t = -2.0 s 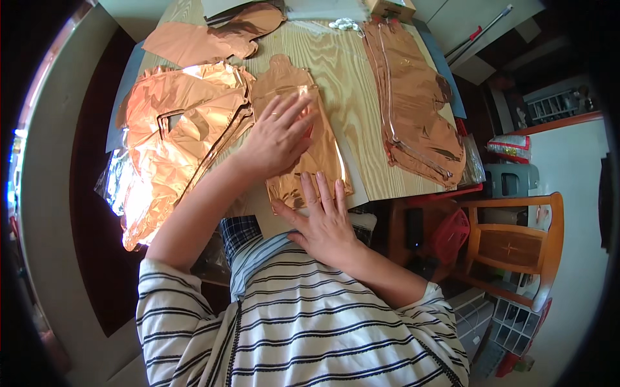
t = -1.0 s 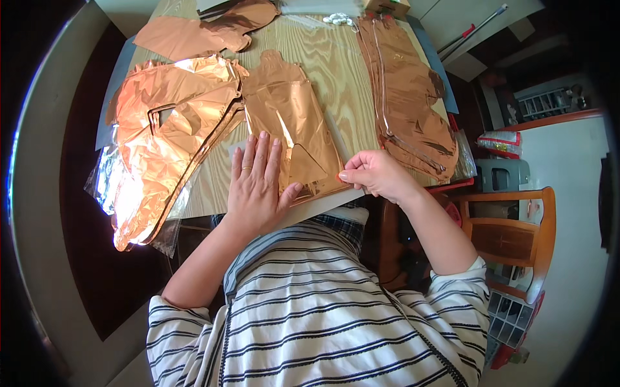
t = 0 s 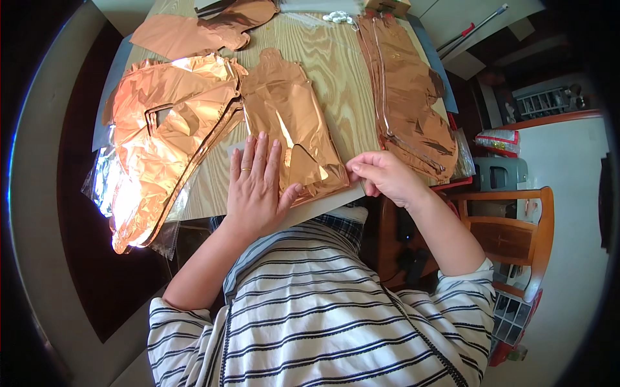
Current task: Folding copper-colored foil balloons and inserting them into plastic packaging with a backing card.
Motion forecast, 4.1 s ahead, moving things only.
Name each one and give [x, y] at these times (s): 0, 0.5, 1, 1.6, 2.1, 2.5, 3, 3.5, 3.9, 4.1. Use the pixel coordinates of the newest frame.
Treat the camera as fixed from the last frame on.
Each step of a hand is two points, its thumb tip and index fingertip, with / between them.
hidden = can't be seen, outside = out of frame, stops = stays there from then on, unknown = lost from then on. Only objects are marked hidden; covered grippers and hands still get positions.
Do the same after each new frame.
right hand: [351, 166]/[347, 174] [347, 166]/[347, 177] [340, 165]/[338, 169] [337, 160]/[334, 160] [334, 155]/[335, 154] [335, 150]/[337, 150] [337, 198]/[336, 174] [351, 185]/[356, 166] [335, 196]/[337, 172] [331, 210]/[340, 175]

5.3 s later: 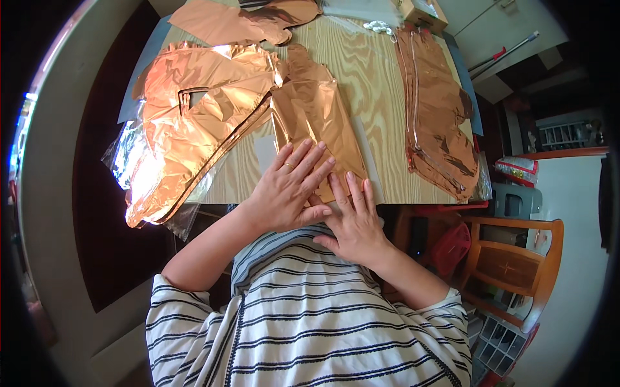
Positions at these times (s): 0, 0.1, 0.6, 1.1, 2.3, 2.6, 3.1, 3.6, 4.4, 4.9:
left hand: [329, 208]/[330, 156] [311, 197]/[314, 150] [272, 191]/[288, 176] [291, 212]/[294, 199] [291, 183]/[287, 170] [292, 168]/[290, 165] [297, 164]/[295, 170] [305, 163]/[297, 168] [296, 157]/[288, 129] [288, 144]/[282, 96]
right hand: [315, 240]/[313, 195] [313, 240]/[310, 198] [314, 239]/[309, 197] [318, 227]/[314, 191] [333, 194]/[328, 176] [334, 195]/[329, 177] [335, 196]/[329, 178] [335, 197]/[329, 178] [325, 202]/[317, 179] [321, 202]/[312, 179]

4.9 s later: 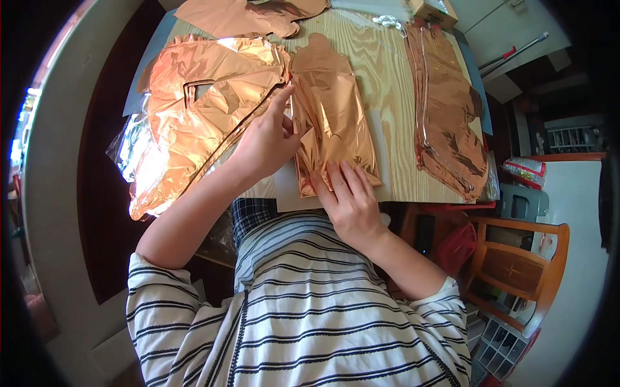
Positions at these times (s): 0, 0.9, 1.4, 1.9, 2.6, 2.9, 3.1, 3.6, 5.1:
left hand: [294, 138]/[288, 89] [299, 175]/[307, 149] [296, 174]/[301, 149] [296, 172]/[301, 134] [301, 181]/[298, 136] [300, 184]/[299, 136] [300, 184]/[299, 135] [305, 180]/[301, 135] [305, 171]/[295, 126]
right hand: [327, 198]/[318, 174] [306, 227]/[300, 184] [302, 227]/[298, 183] [299, 229]/[298, 183] [303, 181]/[309, 136] [310, 181]/[317, 137] [314, 180]/[322, 136] [354, 172]/[368, 142] [302, 179]/[310, 131]

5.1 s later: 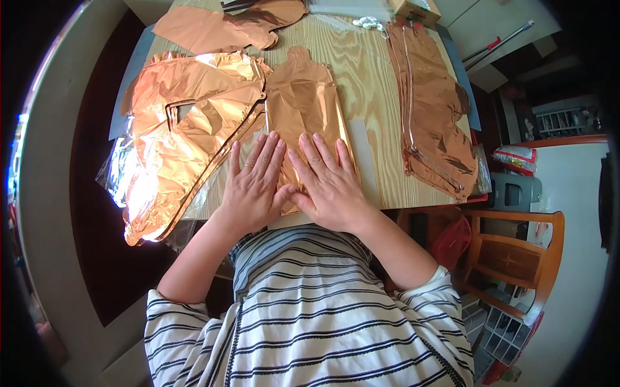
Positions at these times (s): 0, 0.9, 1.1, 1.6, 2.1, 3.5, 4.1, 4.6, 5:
folded copper foil balloon: [306, 129] [306, 128] [304, 128] [312, 137] [317, 174] [328, 275] [324, 177] [329, 178] [324, 194]
gray backing card: [310, 172] [310, 172] [310, 172] [317, 179] [323, 218] [329, 291] [328, 194] [327, 190] [324, 204]
left hand: [292, 187]/[280, 142] [326, 195]/[319, 147] [314, 197]/[301, 146] [313, 204]/[299, 153] [292, 221]/[271, 163] [273, 256]/[267, 247] [308, 152]/[299, 120] [329, 185]/[338, 143] [323, 172]/[326, 149]

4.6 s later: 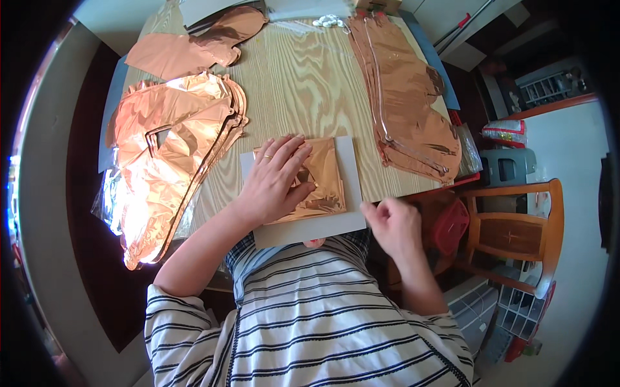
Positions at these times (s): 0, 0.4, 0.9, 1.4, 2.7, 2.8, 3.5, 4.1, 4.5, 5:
folded copper foil balloon: [306, 180] [304, 196] [303, 198] [301, 179] [298, 176] [298, 175] [299, 171] [294, 172] [287, 172] [285, 171]
gray backing card: [304, 192] [304, 206] [303, 210] [300, 193] [290, 168] [288, 172] stops
left hand: [308, 186]/[309, 144] [298, 174]/[298, 152] [295, 158]/[286, 156] [304, 174]/[294, 147] [305, 187]/[295, 149] [305, 185]/[295, 148] [303, 190]/[292, 146] [297, 188]/[284, 144] [256, 175]/[244, 135] [294, 186]/[269, 145]
right hand: [361, 202]/[380, 211] [342, 216]/[341, 218] [346, 215]/[351, 219] [341, 196]/[351, 189] [345, 171]/[347, 169] [351, 160]/[356, 160] [323, 126]/[324, 126] [302, 172]/[305, 125] [301, 170]/[300, 123] unknown

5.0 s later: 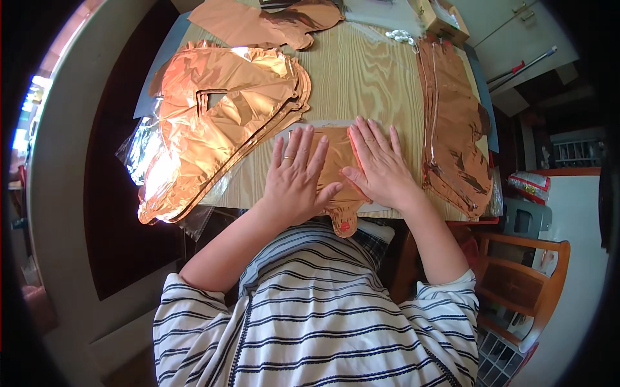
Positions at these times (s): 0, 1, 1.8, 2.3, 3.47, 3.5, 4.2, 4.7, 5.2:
small white ribbon coil: hidden hidden hidden hidden hidden hidden [412, 60] [349, 197] hidden
left hand: [337, 184]/[324, 138] [296, 174]/[295, 134] [321, 180]/[317, 134] [303, 203]/[313, 169] [296, 188]/[319, 162] [296, 188]/[319, 163] [303, 187]/[319, 167] [299, 162]/[316, 150] [299, 163]/[314, 154]

